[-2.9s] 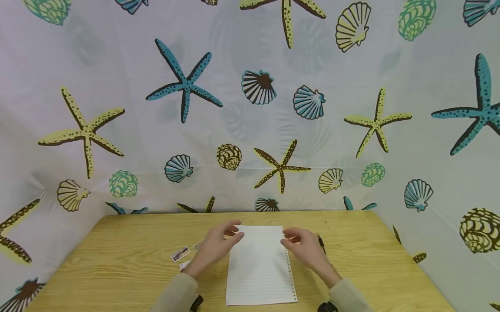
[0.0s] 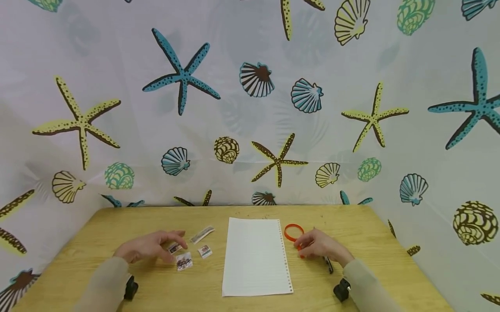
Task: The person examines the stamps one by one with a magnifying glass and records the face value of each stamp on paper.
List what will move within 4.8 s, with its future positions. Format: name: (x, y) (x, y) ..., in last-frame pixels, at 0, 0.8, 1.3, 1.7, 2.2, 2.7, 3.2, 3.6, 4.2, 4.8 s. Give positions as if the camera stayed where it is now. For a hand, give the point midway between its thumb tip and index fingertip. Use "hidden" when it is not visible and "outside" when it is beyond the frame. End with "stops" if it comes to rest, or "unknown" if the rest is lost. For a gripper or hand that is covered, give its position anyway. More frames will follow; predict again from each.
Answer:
red magnifying glass: (296, 237) (298, 237) (295, 237) (295, 235) (290, 232) (284, 234) (267, 237) (251, 245) (230, 246) (213, 253)
right hand: (279, 240) (279, 240) (280, 240) (281, 237) (277, 237) (273, 238) (260, 241) (251, 244) (233, 244) (220, 248)

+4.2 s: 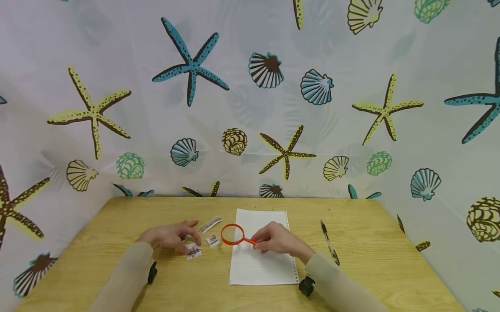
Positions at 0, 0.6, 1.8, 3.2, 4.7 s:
red magnifying glass: (238, 237) (223, 243) (206, 256) (207, 256) (214, 251)
right hand: (240, 236) (227, 239) (216, 245) (216, 246) (222, 243)

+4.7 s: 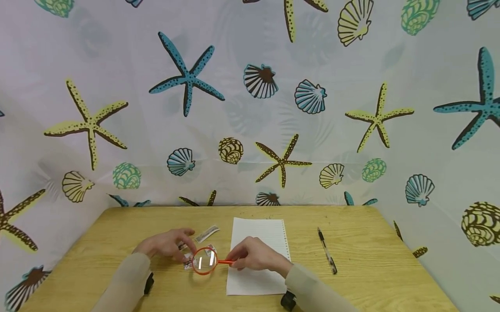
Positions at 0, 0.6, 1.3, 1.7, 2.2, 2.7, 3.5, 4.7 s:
red magnifying glass: (211, 261) (239, 245) (259, 241) (274, 235) (291, 233) (301, 237) (305, 238) (304, 242)
left hand: (184, 247) (191, 236) (209, 228) (219, 229) (226, 236) (227, 242) stops
right hand: (219, 252) (237, 243) (254, 241) (263, 238) (272, 240) (280, 243) (286, 246) (301, 237)

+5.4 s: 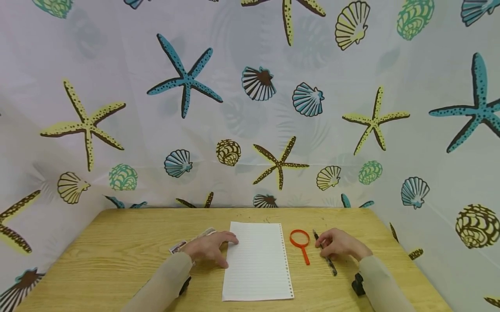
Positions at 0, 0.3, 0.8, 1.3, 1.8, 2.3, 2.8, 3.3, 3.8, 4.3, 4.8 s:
black pen: (324, 252) (324, 251) (312, 240) (290, 237) (281, 233) (275, 230) (262, 229) (257, 233) stops
right hand: (299, 241) (299, 238) (290, 225) (270, 223) (258, 227) (254, 221) (237, 224) (231, 235) stops

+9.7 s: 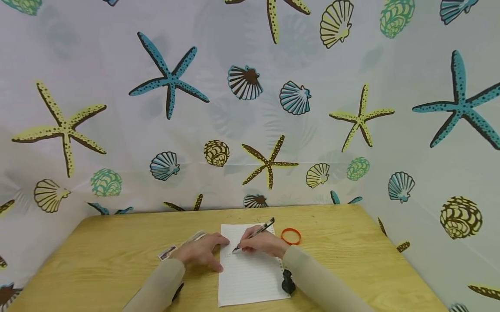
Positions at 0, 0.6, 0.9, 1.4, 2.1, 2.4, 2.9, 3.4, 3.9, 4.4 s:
black pen: (254, 235) (254, 236) (254, 235) (254, 236) (254, 237) (254, 236) (255, 236) (256, 234) (262, 233) (268, 230)
right hand: (228, 236) (228, 237) (229, 237) (229, 238) (229, 238) (229, 237) (230, 239) (231, 236) (233, 231) (238, 229)

